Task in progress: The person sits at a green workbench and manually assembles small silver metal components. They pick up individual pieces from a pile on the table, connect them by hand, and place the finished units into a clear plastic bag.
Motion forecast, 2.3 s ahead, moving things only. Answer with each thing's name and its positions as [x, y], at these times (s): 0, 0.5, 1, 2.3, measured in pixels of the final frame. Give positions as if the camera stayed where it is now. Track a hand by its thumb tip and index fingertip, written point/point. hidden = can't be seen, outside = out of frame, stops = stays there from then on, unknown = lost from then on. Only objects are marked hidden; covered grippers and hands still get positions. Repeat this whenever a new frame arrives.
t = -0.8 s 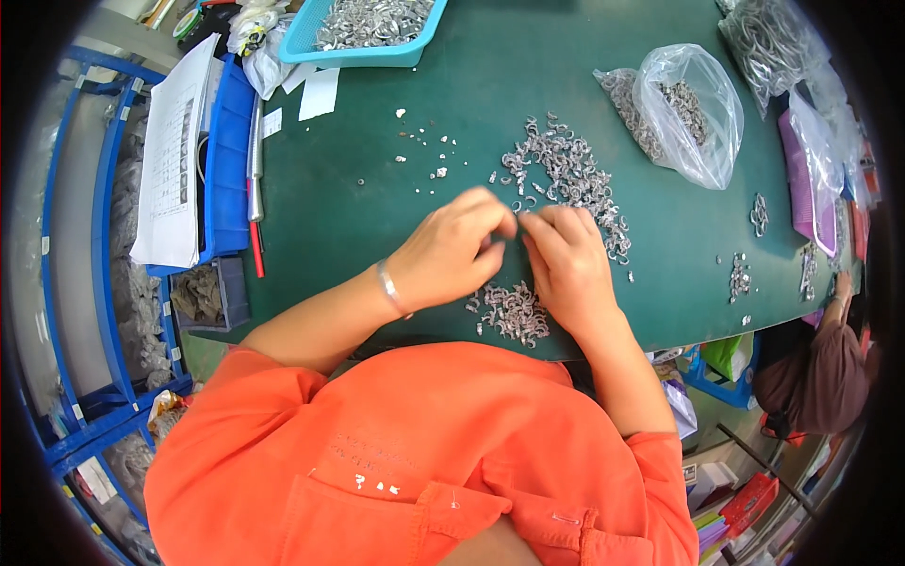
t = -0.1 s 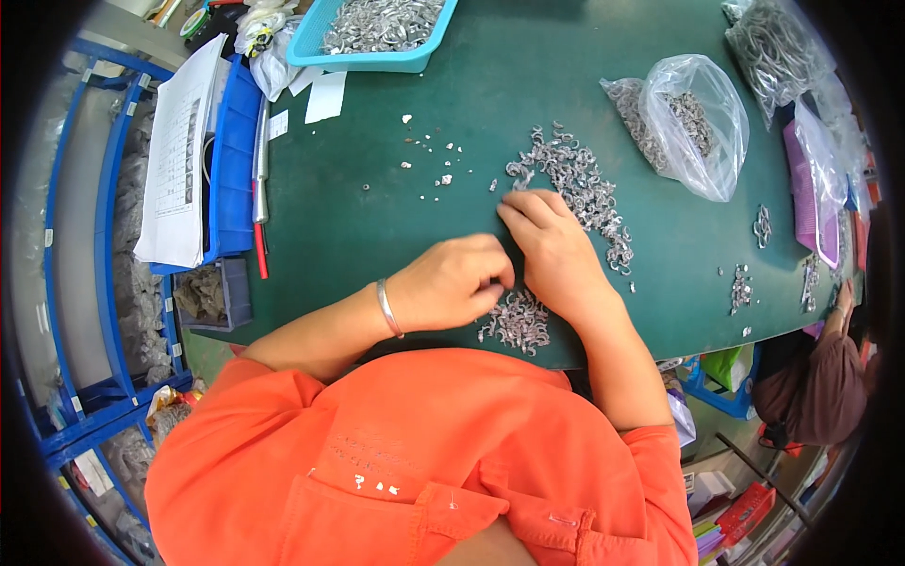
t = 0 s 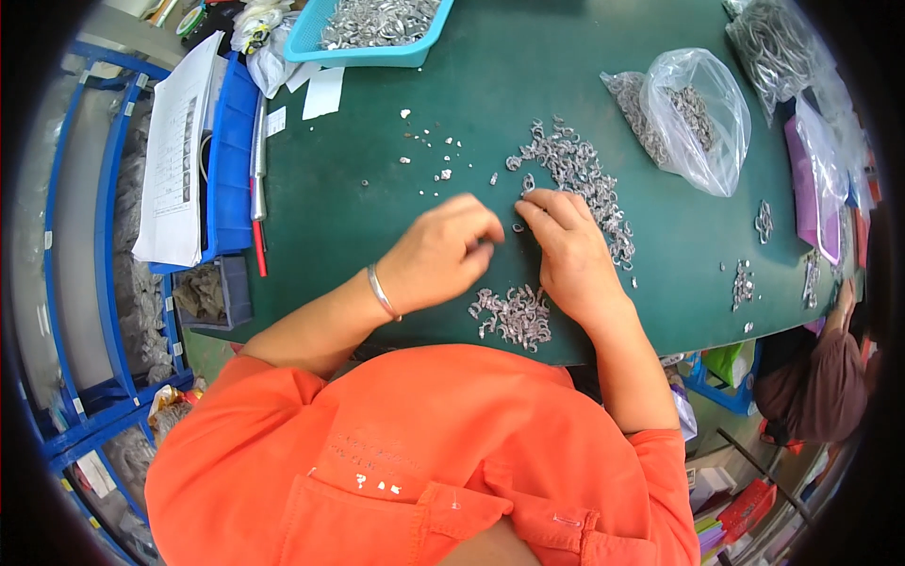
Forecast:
small curved silver metal piece: [518, 226] [518, 230] [522, 225] [517, 283]
small curved silver metal piece: hidden [540, 235] [551, 232] [549, 264]
left hand: [484, 246]/[495, 236] [506, 225]/[509, 223] [510, 220]/[522, 215] [518, 288]/[522, 271]
right hand: [542, 242]/[520, 210] [548, 247]/[549, 234] [550, 256]/[551, 246] [551, 267]/[561, 265]

